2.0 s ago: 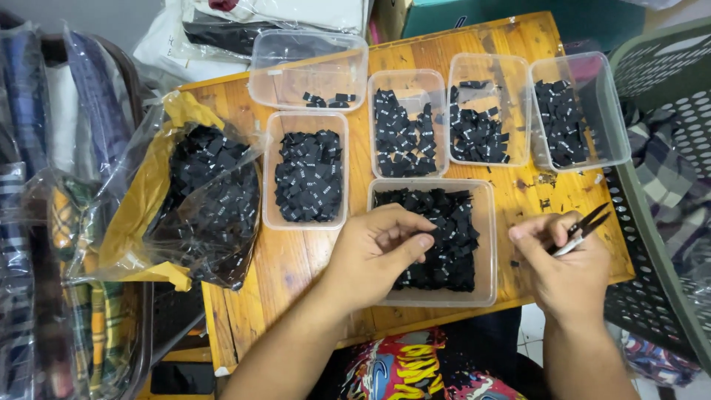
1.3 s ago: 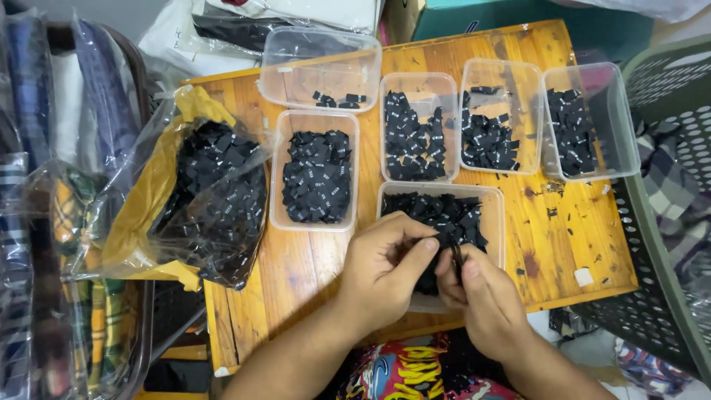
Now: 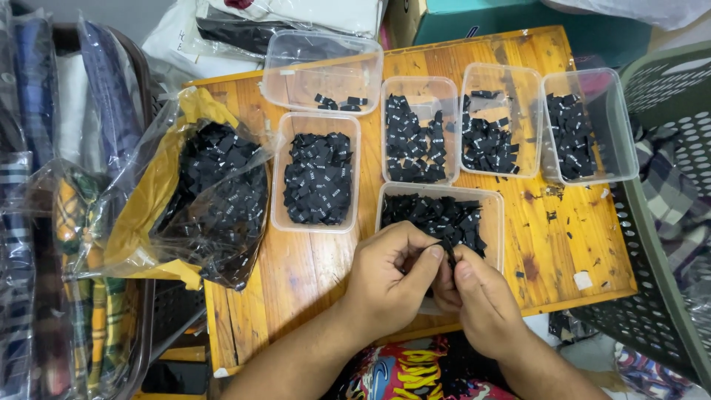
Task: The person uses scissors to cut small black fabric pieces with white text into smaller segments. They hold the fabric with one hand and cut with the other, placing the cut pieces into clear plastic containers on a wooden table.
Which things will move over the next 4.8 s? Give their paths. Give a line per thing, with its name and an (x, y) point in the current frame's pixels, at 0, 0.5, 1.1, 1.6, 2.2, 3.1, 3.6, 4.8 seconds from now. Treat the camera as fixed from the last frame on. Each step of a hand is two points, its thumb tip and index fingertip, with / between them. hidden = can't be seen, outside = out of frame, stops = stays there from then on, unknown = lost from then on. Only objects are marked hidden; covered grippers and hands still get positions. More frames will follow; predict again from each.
black thread snips with white handle: (451, 258) (448, 258) (447, 258) (452, 262) (449, 258) (587, 238) (494, 260) (544, 241)
small black fabric label: (444, 246) (441, 247) (440, 246) (442, 249) (441, 251) (450, 260) (455, 265) hidden
left hand: (437, 248)/(438, 263) (434, 248)/(435, 263) (433, 248)/(434, 260) (436, 250)/(435, 263) (435, 253)/(433, 265) (408, 221)/(418, 206) (449, 273)/(448, 275) (438, 252)/(438, 247)
right hand: (461, 263)/(452, 292) (458, 264)/(448, 293) (455, 263)/(451, 295) (461, 266)/(447, 295) (456, 264)/(448, 293) (612, 238)/(564, 238) (464, 271)/(453, 259) (505, 246)/(493, 237)

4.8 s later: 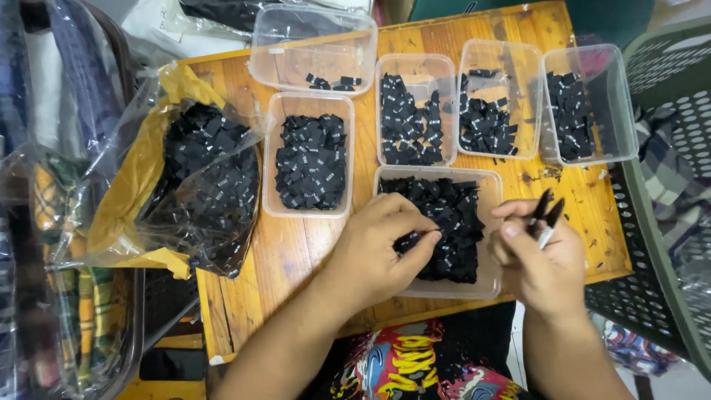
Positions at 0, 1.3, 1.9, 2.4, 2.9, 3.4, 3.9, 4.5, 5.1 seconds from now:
black thread snips with white handle: (543, 222) (512, 245) (514, 241) (423, 246) (399, 234) (426, 226) (422, 229) (416, 231) (487, 231)
left hand: (436, 236)/(436, 231) (445, 251)/(453, 244) (403, 205)/(415, 194) (330, 182)/(322, 168) (323, 183)/(312, 169) (325, 182)/(312, 168) (323, 181)/(309, 169) (325, 178)/(320, 167) (421, 232)/(425, 210)
right hand: (504, 228)/(492, 220) (474, 255)/(470, 250) (478, 247)/(509, 258) (419, 261)/(424, 245) (421, 257)/(415, 232) (425, 238)/(429, 222) (407, 247)/(412, 229) (399, 257)/(405, 242) (437, 253)/(476, 246)

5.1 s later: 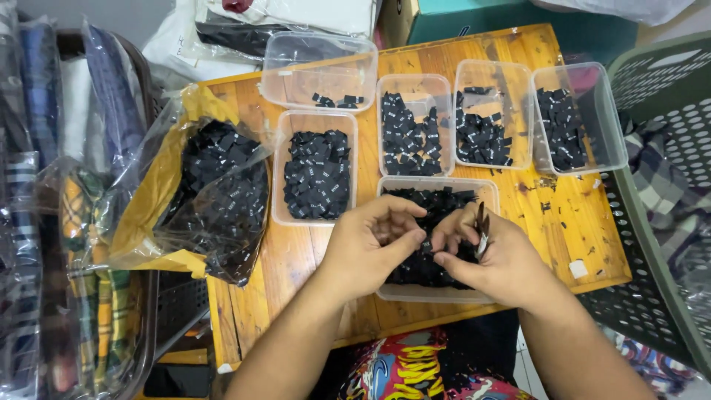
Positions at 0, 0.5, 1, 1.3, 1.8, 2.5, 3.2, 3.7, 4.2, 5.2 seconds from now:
black thread snips with white handle: (482, 233) (487, 222) (483, 228) (462, 218) (430, 235) (504, 212) (511, 215) (527, 242) (511, 257) (521, 222)
left hand: (420, 235)/(424, 214) (419, 229)/(422, 211) (412, 218)/(414, 204) (380, 197)/(379, 183) (377, 199)/(373, 187) (423, 246)/(429, 222) (426, 242)/(433, 225) (431, 246)/(438, 232) (431, 254)/(437, 227) (420, 226)/(425, 210)
right hand: (436, 255)/(472, 247) (436, 243)/(478, 234) (446, 245)/(478, 237) (448, 246)/(464, 239) (429, 253)/(436, 240) (450, 237)/(494, 234) (455, 236)/(502, 235) (454, 239)/(505, 255) (444, 244)/(495, 266) (453, 239)/(499, 243)

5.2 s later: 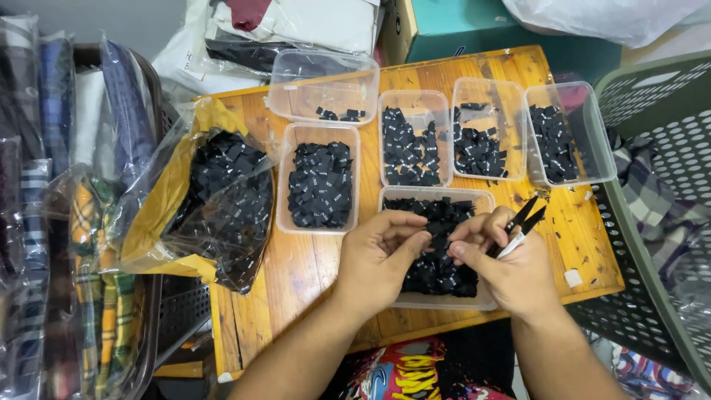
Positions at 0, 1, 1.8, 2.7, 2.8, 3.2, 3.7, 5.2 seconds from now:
black thread snips with white handle: (518, 229) (519, 238) (487, 264) (502, 229) (504, 230) stops
left hand: (422, 232)/(426, 217) (419, 240)/(431, 230) (425, 262)/(422, 191) (428, 250)/(432, 232) (427, 249)/(428, 229) (428, 251)/(430, 228) (430, 253)/(435, 236) (436, 249)/(439, 240)
right hand: (453, 245)/(497, 249) (457, 252)/(504, 258) (443, 258)/(482, 272) (445, 252)/(489, 252) (447, 255)/(491, 251) (448, 254)/(492, 252) (445, 251)/(490, 253) (443, 249)/(487, 251)

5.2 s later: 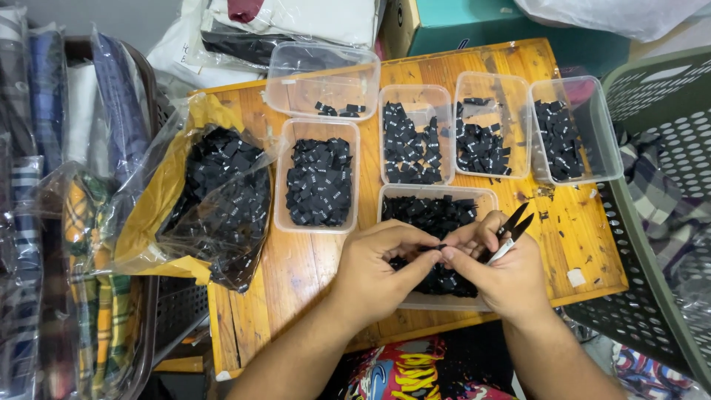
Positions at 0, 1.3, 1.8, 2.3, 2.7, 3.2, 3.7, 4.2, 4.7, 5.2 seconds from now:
black thread snips with white handle: (508, 237) (516, 245) (516, 250) (455, 265) (470, 246) (485, 249) (487, 254) (485, 251) (490, 250) (493, 236)
small black fabric label: (441, 248) (443, 253) (440, 255) (423, 251) (426, 252) (436, 248) (440, 249) (438, 246) (439, 247) (444, 244)
left hand: (436, 251)/(440, 242) (437, 255)/(439, 248) (434, 257)/(429, 248) (418, 247)/(403, 242) (421, 250)/(416, 245) (432, 250)/(427, 245) (435, 254)/(438, 247) (434, 251)/(438, 247) (434, 255)/(437, 245) (442, 263)/(434, 237)
right hand: (444, 250)/(488, 252) (449, 256)/(495, 257) (441, 257)/(485, 262) (460, 276)/(433, 271) (472, 256)/(438, 255) (443, 253)/(442, 255) (448, 252)/(449, 252) (447, 250)/(448, 252) (447, 252)/(446, 246) (452, 247)/(451, 249)

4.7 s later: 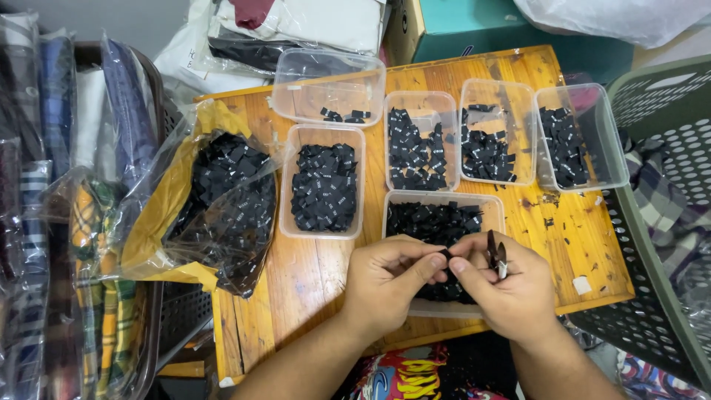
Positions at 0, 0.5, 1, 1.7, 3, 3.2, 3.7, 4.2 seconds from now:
black thread snips with white handle: (498, 258) (502, 243) (499, 239) (490, 239) (461, 267) stops
left hand: (442, 262)/(445, 253) (450, 271)/(442, 244) (401, 226)/(439, 240) (442, 254)/(442, 237) (437, 260)/(438, 255) stops
right hand: (455, 260)/(454, 253) (460, 254)/(459, 256) (459, 249)/(458, 253) (453, 250)/(452, 246) (460, 274)/(448, 262) (458, 272)/(446, 264) (459, 273)/(454, 271) (460, 275)/(454, 276)

